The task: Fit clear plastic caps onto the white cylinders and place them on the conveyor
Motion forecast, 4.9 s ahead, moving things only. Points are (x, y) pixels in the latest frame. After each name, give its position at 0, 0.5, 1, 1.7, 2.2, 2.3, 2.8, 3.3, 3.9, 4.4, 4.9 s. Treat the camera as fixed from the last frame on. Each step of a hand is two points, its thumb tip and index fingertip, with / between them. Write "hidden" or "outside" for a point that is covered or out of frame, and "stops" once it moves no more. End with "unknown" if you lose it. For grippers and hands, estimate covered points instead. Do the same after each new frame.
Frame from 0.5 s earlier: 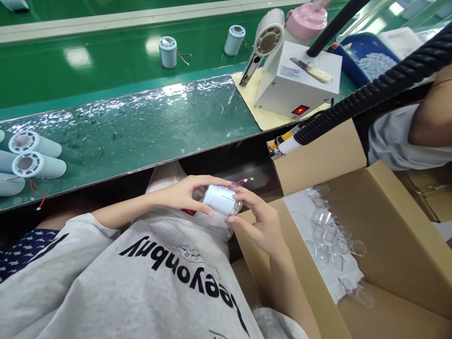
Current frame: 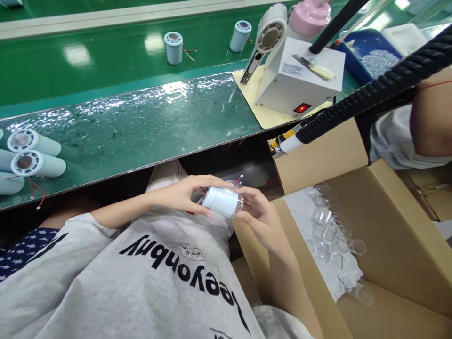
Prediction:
white cylinder with wires: (221, 201) (220, 201) (220, 206) (200, 183) (194, 184) (199, 180) (216, 185) (206, 190) (209, 189) (219, 193) (220, 200)
clear plastic cap: (236, 203) (234, 205) (237, 210) (266, 207) (341, 263) outside hidden hidden hidden hidden hidden
clear plastic cap: hidden hidden hidden hidden hidden hidden hidden hidden (228, 198) (234, 200) (235, 205)
left hand: (215, 220)/(236, 189) (213, 220)/(235, 190) (211, 226)/(237, 189) (198, 201)/(207, 174) (203, 168)/(203, 173) (208, 167)/(206, 171) (225, 175)/(222, 183) (218, 171)/(215, 183) (219, 198)/(220, 188) (218, 207)/(229, 183) (213, 219)/(236, 187)
right hand: (233, 210)/(233, 193) (238, 200)/(231, 194) (232, 217)/(235, 198) (277, 215)/(279, 200) (359, 282)/(370, 272) outside (355, 288)/(346, 277) unknown

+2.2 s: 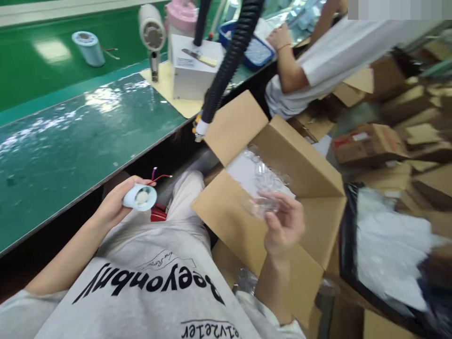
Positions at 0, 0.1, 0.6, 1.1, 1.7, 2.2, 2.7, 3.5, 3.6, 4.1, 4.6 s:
white cylinder with wires: (140, 197) (144, 191) (164, 188) (157, 197) (163, 193) (172, 193) (173, 199) stops
clear plastic cap: (263, 204) (326, 240) hidden hidden hidden hidden hidden hidden hidden hidden hidden
clear plastic cap: hidden hidden hidden hidden (181, 194) (181, 194) (182, 198) (184, 201) (185, 201) (185, 204) (178, 203)
left hand: (141, 178)/(147, 182) (147, 175)/(150, 179) (170, 174)/(171, 183) (159, 175)/(164, 186) (169, 198)/(169, 188) (170, 208)/(174, 181) (167, 221)/(175, 183) (166, 225)/(176, 190) (166, 225)/(176, 190) (167, 226)/(176, 191) (165, 216)/(172, 185)
right hand: (272, 212)/(278, 201) (335, 251)/(345, 250) (291, 212)/(285, 207) unknown

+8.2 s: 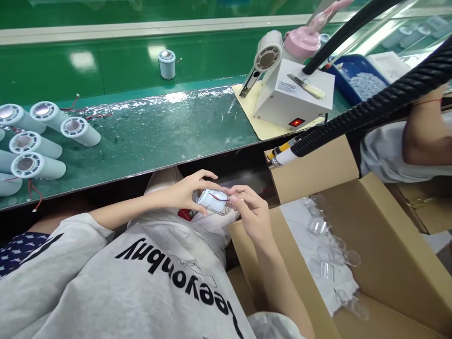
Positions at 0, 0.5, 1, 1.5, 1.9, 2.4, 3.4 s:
white cylinder with wires: (213, 200) (216, 200) (240, 182) (256, 171) (237, 189) (228, 205) (225, 214)
clear plastic cap: (227, 205) (233, 206) (250, 192) (258, 183) (248, 200) (244, 213) (239, 221)
left hand: (211, 217)/(223, 192) (213, 218)/(227, 187) (237, 193)/(242, 171) (253, 179)/(256, 163) (224, 205)/(242, 178) (217, 224)/(243, 195) (215, 233)/(242, 204)
right hand: (230, 194)/(229, 209) (221, 216)/(225, 200) (240, 198)/(250, 189) (251, 185)/(259, 178) (233, 206)/(242, 194) (231, 223)/(242, 203) (248, 206)/(233, 211)

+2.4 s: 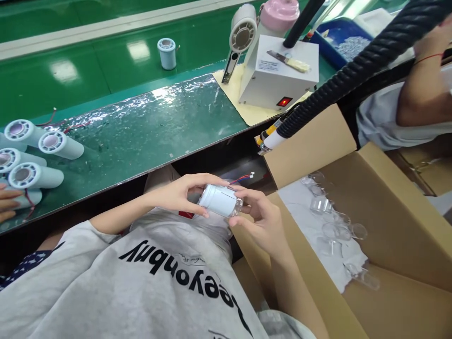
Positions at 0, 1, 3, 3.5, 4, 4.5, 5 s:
white cylinder with wires: (218, 200) (217, 210) hidden (144, 62) stops
white cylinder with wires: hidden hidden hidden hidden (110, 148) (200, 190) (209, 198)
clear plastic cap: (236, 205) (233, 214) hidden hidden hidden hidden hidden
clear plastic cap: hidden hidden hidden hidden (267, 192) (220, 196) (224, 204)
left hand: (210, 220)/(232, 187) (208, 230)/(232, 197) unknown
right hand: (224, 218)/(233, 196) (238, 198)/(227, 205) (340, 211)/(342, 211) unknown

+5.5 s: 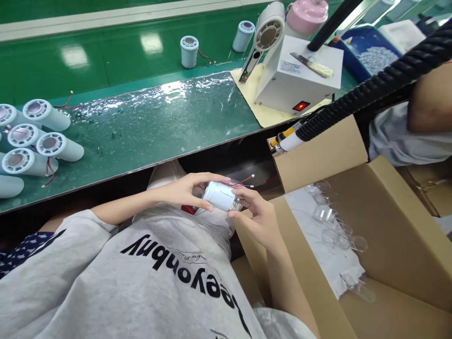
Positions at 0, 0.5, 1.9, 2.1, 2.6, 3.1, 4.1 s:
white cylinder with wires: (220, 196) (220, 199) (254, 164) (243, 172) (229, 200) (226, 200) (230, 209)
clear plastic cap: (236, 202) (235, 203) (256, 177) (250, 181) (244, 207) (240, 205) (241, 213)
left hand: (215, 213)/(233, 183) (212, 216)/(234, 188) (255, 168)/(257, 152) (234, 182)/(242, 159) (215, 217)/(242, 187) (221, 220)/(236, 186) (215, 224)/(242, 194)
right hand: (226, 210)/(230, 194) (231, 207)/(231, 191) (267, 162)/(253, 166) (259, 170)/(248, 172) (254, 186)/(235, 201) (239, 202)/(237, 192) (236, 220)/(232, 196)

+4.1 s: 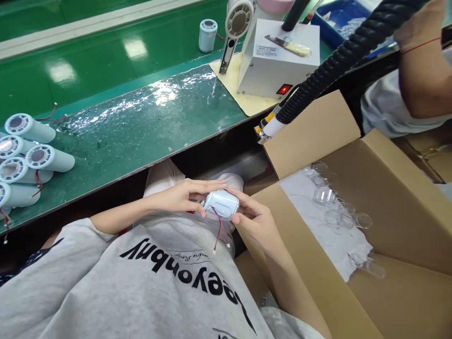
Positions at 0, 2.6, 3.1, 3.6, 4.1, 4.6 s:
white cylinder with wires: (221, 203) (140, 43) stops
white cylinder with wires: hidden (58, 169) (92, 159) (106, 148) (195, 184) (205, 186)
left hand: (208, 221)/(231, 187) (61, 142)/(34, 151) (91, 168)/(99, 150) (108, 149)/(103, 142) (206, 184)/(205, 182) (204, 203)/(216, 178)

